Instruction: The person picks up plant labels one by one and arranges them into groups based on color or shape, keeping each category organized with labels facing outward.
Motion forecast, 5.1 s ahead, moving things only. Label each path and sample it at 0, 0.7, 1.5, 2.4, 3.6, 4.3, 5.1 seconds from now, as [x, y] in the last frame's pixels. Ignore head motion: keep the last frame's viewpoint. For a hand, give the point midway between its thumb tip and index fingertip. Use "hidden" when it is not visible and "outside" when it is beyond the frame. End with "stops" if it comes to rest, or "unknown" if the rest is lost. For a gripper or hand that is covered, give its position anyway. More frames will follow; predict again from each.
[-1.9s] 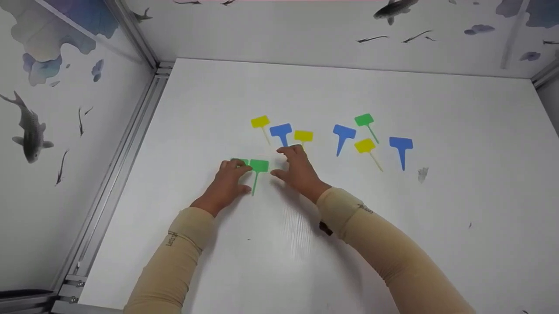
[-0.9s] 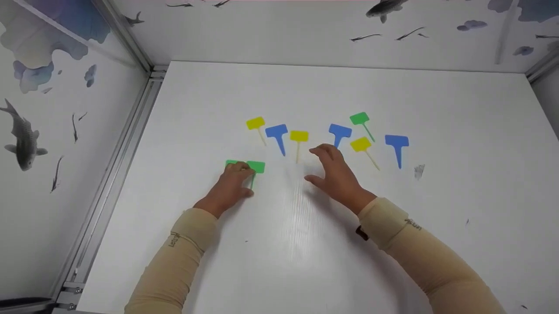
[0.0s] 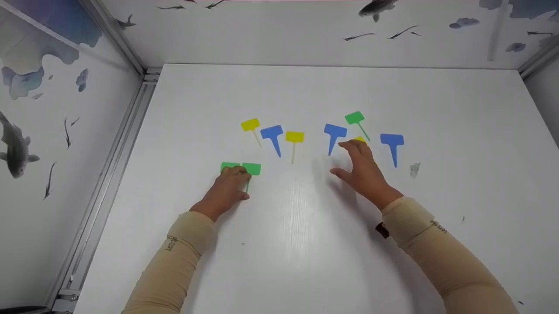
right hand: [338, 159] [354, 149] [373, 132] [372, 126] [364, 122] stops

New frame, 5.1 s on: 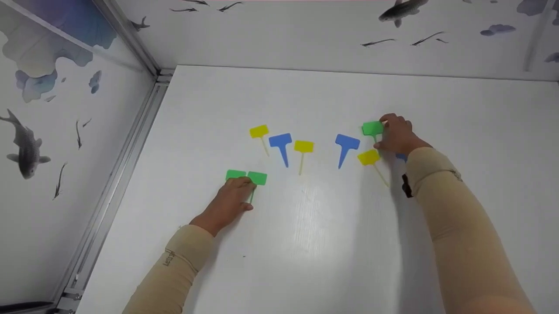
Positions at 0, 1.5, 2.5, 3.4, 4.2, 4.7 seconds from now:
green plant label: [373, 131] [379, 134] [381, 135] [391, 134] [398, 134] [391, 137]
right hand: [380, 134] [386, 135] [391, 133] [398, 132] [404, 132] [397, 136]

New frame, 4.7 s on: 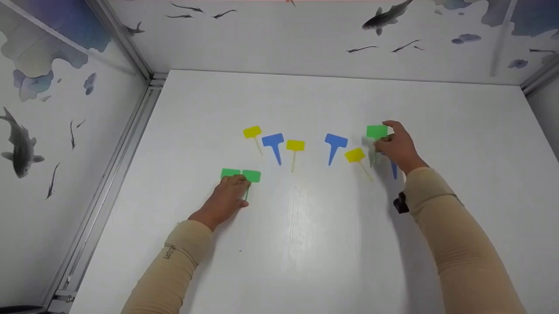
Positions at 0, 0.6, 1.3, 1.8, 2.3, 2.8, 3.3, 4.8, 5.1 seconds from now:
green plant label: [376, 134] [358, 143] [337, 156] [323, 160] [304, 166] [294, 170] [285, 171] [274, 177] [272, 177]
right hand: [382, 134] [364, 142] [343, 157] [328, 161] [310, 167] [300, 171] [292, 172] [282, 178] [281, 178]

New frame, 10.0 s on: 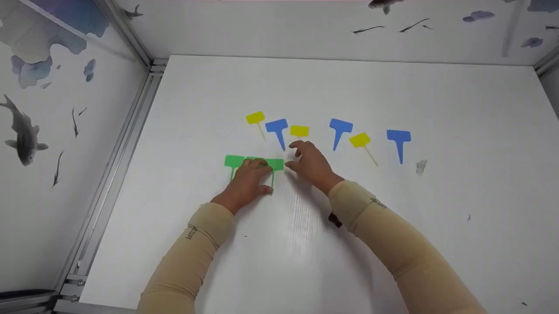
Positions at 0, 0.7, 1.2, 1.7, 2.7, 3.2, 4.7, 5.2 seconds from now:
right hand: [292, 157] [305, 148] [310, 139] [306, 139] stops

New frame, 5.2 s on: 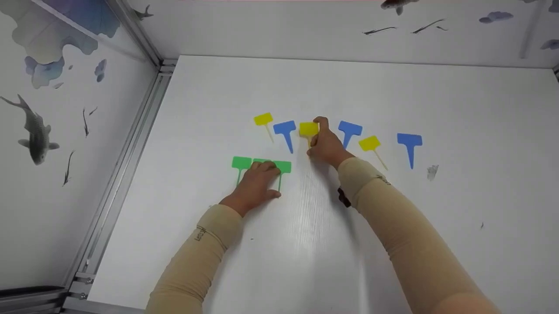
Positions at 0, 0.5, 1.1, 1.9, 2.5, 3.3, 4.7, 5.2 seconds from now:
yellow plant label: [309, 132] [309, 132] [312, 133] [315, 140] [314, 146] [311, 156] [311, 164] [308, 166]
right hand: [315, 137] [316, 137] [320, 139] [323, 145] [321, 153] [320, 162] [321, 170] [318, 172]

